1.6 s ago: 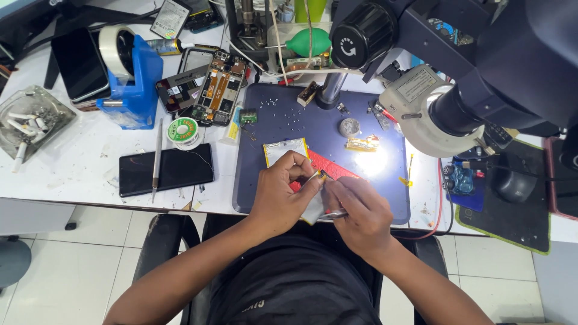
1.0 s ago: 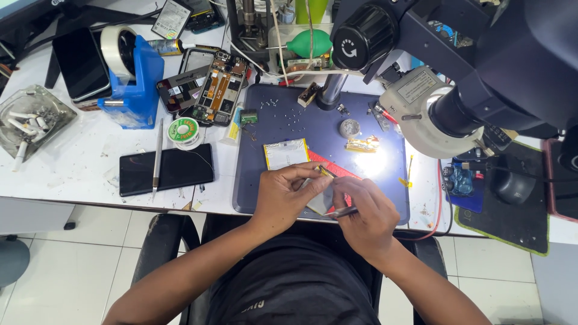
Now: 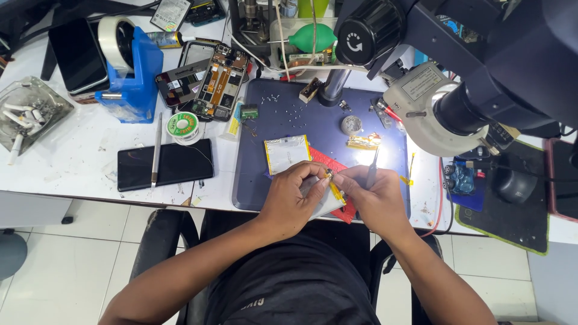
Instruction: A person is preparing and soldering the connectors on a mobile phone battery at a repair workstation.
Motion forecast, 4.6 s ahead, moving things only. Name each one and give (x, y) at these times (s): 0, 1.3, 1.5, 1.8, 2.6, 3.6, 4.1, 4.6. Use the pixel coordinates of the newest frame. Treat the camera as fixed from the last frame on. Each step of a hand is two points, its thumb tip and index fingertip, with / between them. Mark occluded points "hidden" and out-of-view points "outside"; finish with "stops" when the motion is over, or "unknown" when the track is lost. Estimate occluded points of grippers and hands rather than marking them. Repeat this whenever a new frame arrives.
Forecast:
white phone battery with yellow edges: (326, 199) (321, 193) (316, 192) (349, 212) (403, 231) (324, 190) (323, 191) (320, 195)
metal tweezers: (371, 172) (368, 168) (350, 168) (381, 197) (454, 262) (453, 194) (443, 193) (447, 200)
strip of yellow tape: (335, 190) (326, 178) (323, 174) (354, 187) (435, 235) (421, 197) (415, 196) (415, 214)
left hand: (325, 176)/(324, 180) (316, 181)/(306, 175) (315, 177)/(307, 173) (380, 210)/(373, 206) (383, 208)/(388, 197) (318, 179)/(319, 172) stops
right hand: (337, 176)/(334, 181) (339, 177)/(342, 172) (330, 188)/(333, 174) (395, 226)/(391, 215) (428, 235)/(434, 233) (423, 205)/(430, 213) (415, 207)/(424, 211) (425, 204)/(435, 200)

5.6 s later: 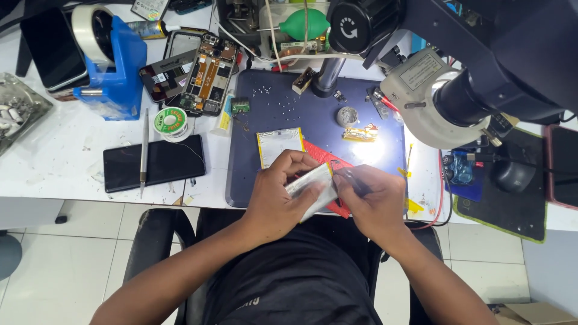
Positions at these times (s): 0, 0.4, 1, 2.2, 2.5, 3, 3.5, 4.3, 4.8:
white phone battery with yellow edges: (312, 190) (314, 188) (312, 187) (300, 182) (302, 191) (306, 184) (301, 181) stops
metal tweezers: (355, 182) (359, 182) (360, 173) hidden hidden hidden hidden hidden (413, 139)
flux syringe with yellow and blue label: (225, 116) (225, 116) (225, 116) (225, 116) (225, 116) (225, 116) (225, 116) (229, 115) (336, 171)
left hand: (324, 186)/(315, 165) (321, 187)/(320, 163) (326, 194)/(317, 156) (313, 215)/(304, 161) (314, 216)/(306, 170) (315, 206)/(306, 166) (310, 208)/(301, 162) (220, 126)/(204, 107) (348, 183)/(349, 181)
right hand: (338, 178)/(343, 187) (342, 178)/(345, 190) (346, 175)/(340, 179) (475, 147)/(480, 161) (402, 167)/(396, 162) (341, 195)/(331, 173) (364, 186)/(358, 165) (375, 182)/(369, 171) (352, 199)/(371, 190)

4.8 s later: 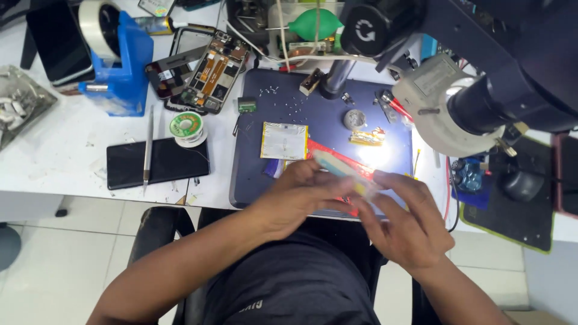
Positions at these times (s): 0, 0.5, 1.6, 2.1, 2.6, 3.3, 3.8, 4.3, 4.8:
flux syringe with yellow and blue label: (343, 172) (398, 175) (366, 169) (364, 186) (363, 185) (419, 175) hidden hidden hidden
left hand: (357, 185)/(357, 182) (347, 217)/(339, 201) (309, 202)/(302, 178) (307, 201)/(305, 176) (307, 201)/(305, 175) (307, 205)/(304, 170) (283, 161)/(282, 135) (311, 206)/(314, 160) (311, 200)/(319, 152)
right hand: (360, 201)/(380, 193) (374, 176)/(396, 174) (353, 173)/(377, 183) (353, 189)/(368, 193) (357, 190)/(372, 193) (448, 180)/(440, 192) (466, 156)/(469, 141) (547, 139)/(540, 148) unknown

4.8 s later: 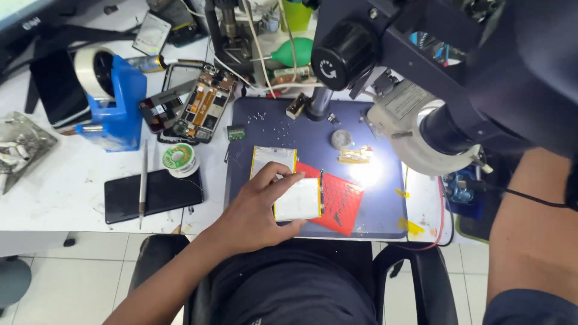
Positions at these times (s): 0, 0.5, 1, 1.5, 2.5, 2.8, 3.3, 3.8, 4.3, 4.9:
white phone battery with yellow edges: (298, 199) (298, 199) (299, 207) (303, 210) stops
black soldering iron: hidden hidden (409, 222) (395, 229) (396, 232) (403, 225) (406, 223) (403, 225) stops
left hand: (300, 221)/(305, 173) (302, 220)/(293, 173) (307, 228)/(294, 184) (309, 228)/(304, 183) (307, 231)/(309, 182) (306, 230)/(311, 181) (309, 224)/(312, 177) stops

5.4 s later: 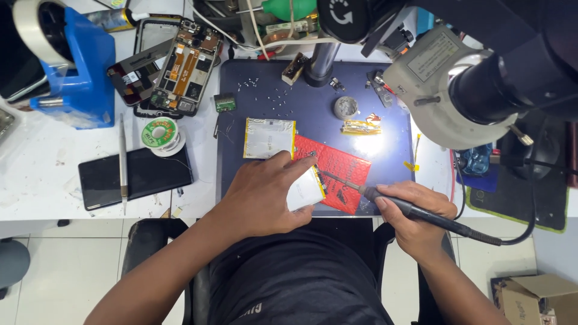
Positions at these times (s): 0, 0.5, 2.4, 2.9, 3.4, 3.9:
white phone battery with yellow edges: (303, 189) (302, 189) (302, 212) (300, 182) (308, 178) (305, 182)
black soldering iron: (408, 209) (405, 211) hidden (423, 198) (418, 187) (409, 193)
right hand: (379, 195)/(379, 188) (377, 196)/(380, 191) (414, 196)/(435, 191) (399, 189)/(395, 181) (390, 183)/(387, 176) (385, 183)/(385, 176)

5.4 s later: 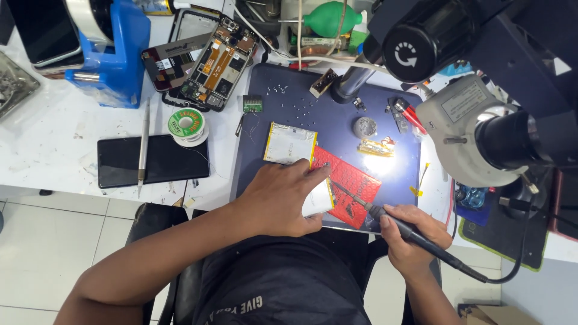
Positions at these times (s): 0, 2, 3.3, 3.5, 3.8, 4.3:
black soldering iron: (411, 234) (541, 174) (411, 238) (409, 237) (409, 238) (401, 248)
stereo microscope with ring light: (503, 142) (520, 120) (521, 91) stops
left hand: (319, 220)/(326, 172) (275, 182)/(276, 174) (323, 216)/(322, 179) stops
right hand: (386, 215)/(390, 210) outside/(530, 137) (386, 223)/(392, 216) (383, 222)/(391, 215) (385, 224)/(391, 217) (376, 232)/(384, 224)

